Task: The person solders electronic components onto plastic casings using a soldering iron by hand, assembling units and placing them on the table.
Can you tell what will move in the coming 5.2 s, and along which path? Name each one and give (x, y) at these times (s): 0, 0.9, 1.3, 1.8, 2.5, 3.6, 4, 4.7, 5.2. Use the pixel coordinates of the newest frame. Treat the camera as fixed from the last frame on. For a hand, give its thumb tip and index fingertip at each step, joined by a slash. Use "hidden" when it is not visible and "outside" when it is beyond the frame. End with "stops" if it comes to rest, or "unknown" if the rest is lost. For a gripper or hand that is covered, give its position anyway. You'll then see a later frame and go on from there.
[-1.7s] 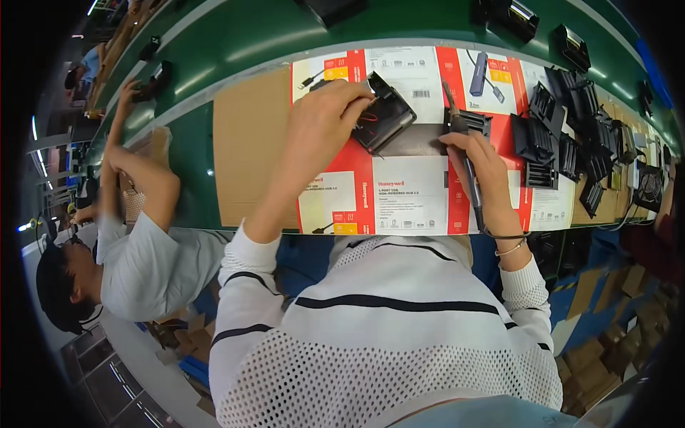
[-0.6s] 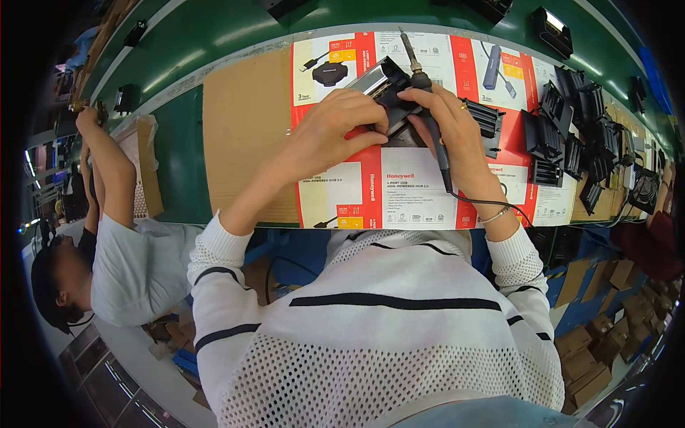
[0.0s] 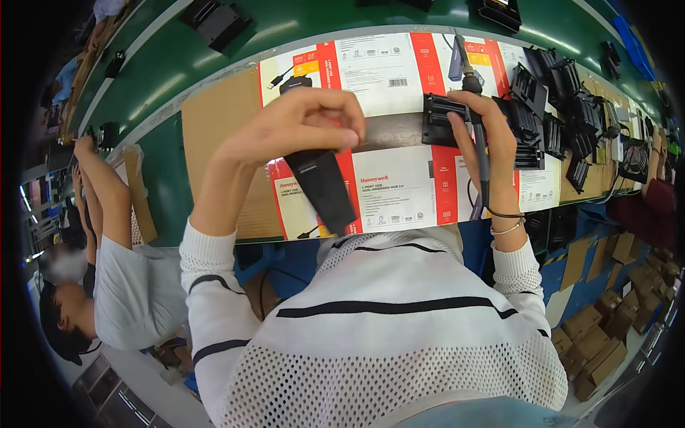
soldering iron: (477, 128) (503, 151) (504, 149) (504, 147) (481, 137) (495, 160) (502, 181) (488, 188) (515, 170)
black plastic casing with wires: (323, 187) (389, 138) (388, 140) (388, 140) (389, 141) (414, 153) stops
left hand: (355, 141)/(355, 137) (418, 108)/(410, 108) (419, 106)/(412, 107) (421, 105)/(413, 106) (418, 105)/(411, 107) (426, 115)/(420, 116) stops
right hand: (444, 123)/(445, 98) (483, 141)/(480, 129) (479, 138)/(475, 126) (478, 136)/(475, 124) (466, 135)/(463, 114) (472, 157)/(480, 126) (489, 168)/(487, 154) (472, 180)/(474, 160) (499, 160)/(504, 144)

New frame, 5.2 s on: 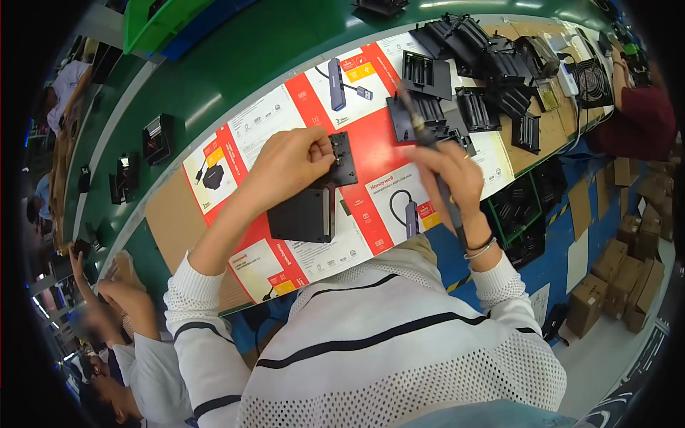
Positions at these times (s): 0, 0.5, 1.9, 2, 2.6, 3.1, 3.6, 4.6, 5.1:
soldering iron: (437, 171) (428, 92) (348, 147) (343, 146) (331, 145) (321, 155) (312, 160) (320, 165) (370, 164)
black plastic casing with wires: (302, 212) (211, 80) (106, 228) stops
black plastic casing with wires: (381, 5) (381, 5) (308, 139) (306, 135) (303, 139) (298, 147) (296, 153) (305, 153) (303, 222)
black ribbed battery holder: (339, 160) (203, 67) (107, 213) stops
black ribbed battery holder: (415, 116) (417, 112) (321, 181) (321, 181) (321, 181) hidden hidden hidden (342, 173)
left hand: (326, 158)/(319, 157) (191, 74)/(191, 66) (285, 160)/(286, 148) (297, 155)/(296, 148) (305, 152)/(303, 154) (279, 162)/(280, 158) (272, 176)/(274, 171) (280, 182)/(281, 176) (305, 187)/(307, 188)
right hand: (417, 166)/(411, 151) (422, 95)/(407, 69) (330, 146)/(313, 139) (324, 150)/(306, 136) (316, 157)/(299, 133) (301, 159)/(294, 151) (293, 165)/(289, 159) (301, 167)/(289, 161) (358, 176)/(339, 161)

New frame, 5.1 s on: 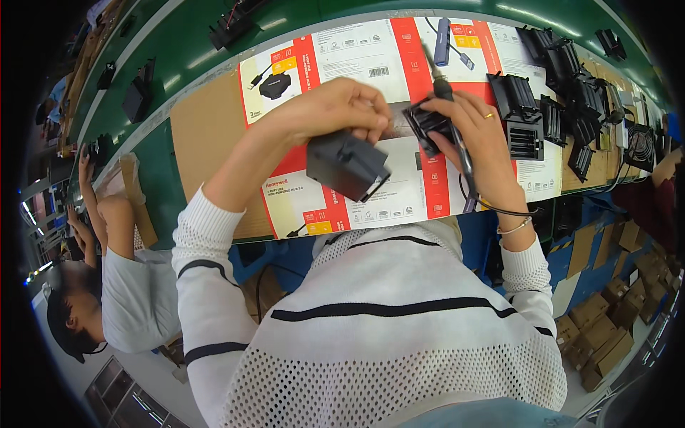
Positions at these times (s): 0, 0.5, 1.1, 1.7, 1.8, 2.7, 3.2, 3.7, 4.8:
soldering iron: (455, 128) (494, 130) (500, 123) (496, 122) (493, 128) (466, 116) (460, 125) (448, 111) (497, 168)
black plastic casing with wires: (348, 165) (368, 141) (368, 142) (367, 144) (367, 144) (369, 144) (374, 138) (426, 133) (409, 148)
black ribbed battery holder: (428, 126) (436, 110) (436, 110) (436, 110) (436, 110) (433, 110) (431, 113) (443, 97) (448, 109)
left hand: (387, 126)/(385, 129) (403, 98)/(399, 102) (403, 97)/(400, 103) (401, 96)/(399, 103) (400, 96)/(398, 103) (400, 95)/(398, 102) (398, 91)/(395, 95) (419, 105)/(420, 98) (421, 102)/(417, 99)
right hand: (438, 135)/(427, 114) (471, 120)/(471, 98) (472, 113)/(466, 104) (468, 113)/(460, 101) (468, 115)/(459, 100) (449, 117)/(439, 91) (442, 124)/(436, 92) (436, 114)/(438, 76) (484, 152)/(481, 144)

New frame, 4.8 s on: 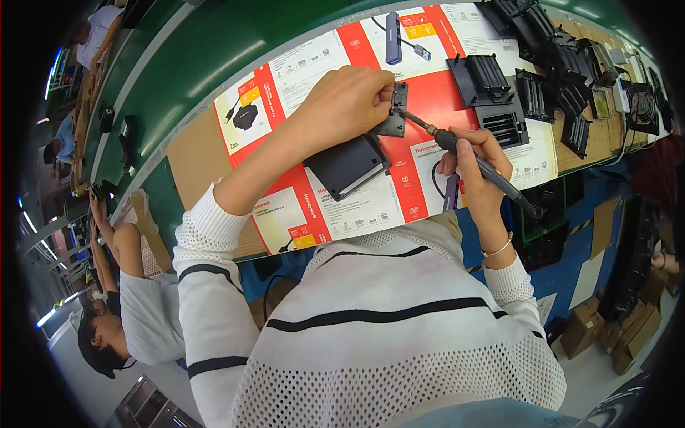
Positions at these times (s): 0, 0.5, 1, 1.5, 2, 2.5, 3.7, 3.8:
soldering iron: (473, 159) (474, 158) (465, 162) (475, 166) (460, 165) (421, 137) (395, 131) (404, 134)
black plastic casing with wires: (346, 163) (354, 158) (378, 149) (399, 141) outside (135, 121) stops
black ribbed battery holder: (393, 110) (395, 108) (412, 101) (434, 92) outside (128, 159) stops
right hand: (455, 145)/(452, 136) (455, 141)/(451, 134) (450, 151)/(449, 140) (459, 152)/(458, 140) (446, 149)/(449, 127) (394, 109)/(385, 93) (383, 98)/(375, 88) (365, 107)/(361, 96)

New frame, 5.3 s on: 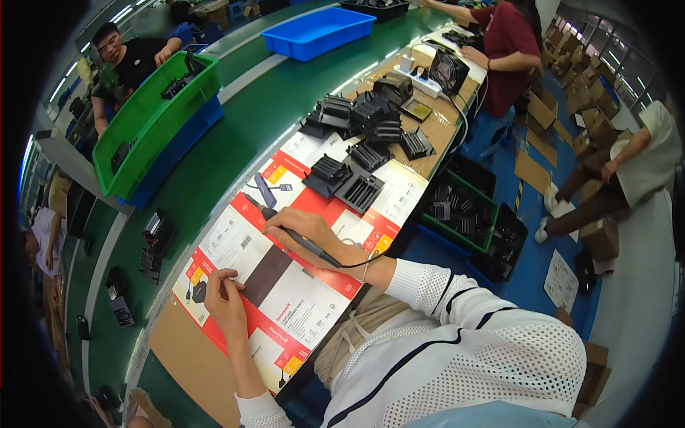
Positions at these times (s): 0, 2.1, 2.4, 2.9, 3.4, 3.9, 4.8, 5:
soldering iron: (294, 233) (281, 241) (277, 238) (274, 240) (276, 240) (275, 241) (286, 248) (288, 259)
left hand: (228, 281)/(235, 275) (217, 282)/(225, 277) (213, 282)/(220, 275) (201, 262)/(206, 257) (195, 270)/(201, 265) (198, 291)/(204, 287) (215, 294)/(220, 290) (239, 345)/(235, 341)
right hand: (272, 232)/(271, 231) (266, 234)/(267, 234) (264, 234)/(265, 234) (259, 233)/(262, 234) (259, 233)/(263, 235) (258, 234)/(262, 235) (269, 242)/(275, 242) (276, 256)/(282, 255)

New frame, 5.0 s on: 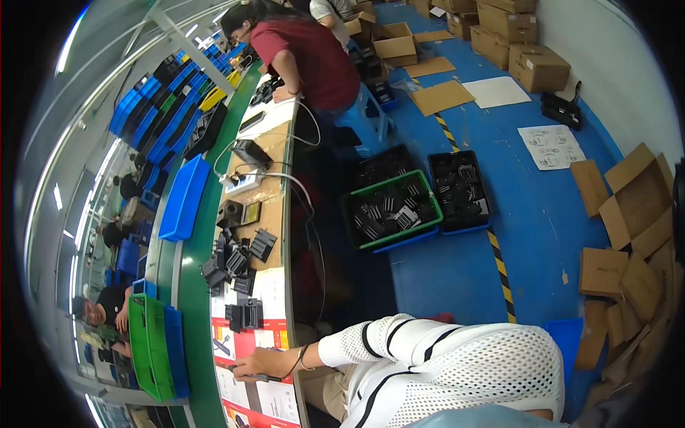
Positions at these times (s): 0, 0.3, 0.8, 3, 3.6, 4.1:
soldering iron: (253, 373) (256, 369) (258, 375) (258, 360) (248, 363) (259, 354)
left hand: outside outside/(267, 425) outside outside outside/(344, 427) (140, 373)/(143, 367)
right hand: (244, 375)/(247, 373) (251, 368)/(252, 370) (254, 372)/(256, 375) (255, 363)/(252, 361) (249, 363)/(249, 363) (248, 359)/(243, 358)

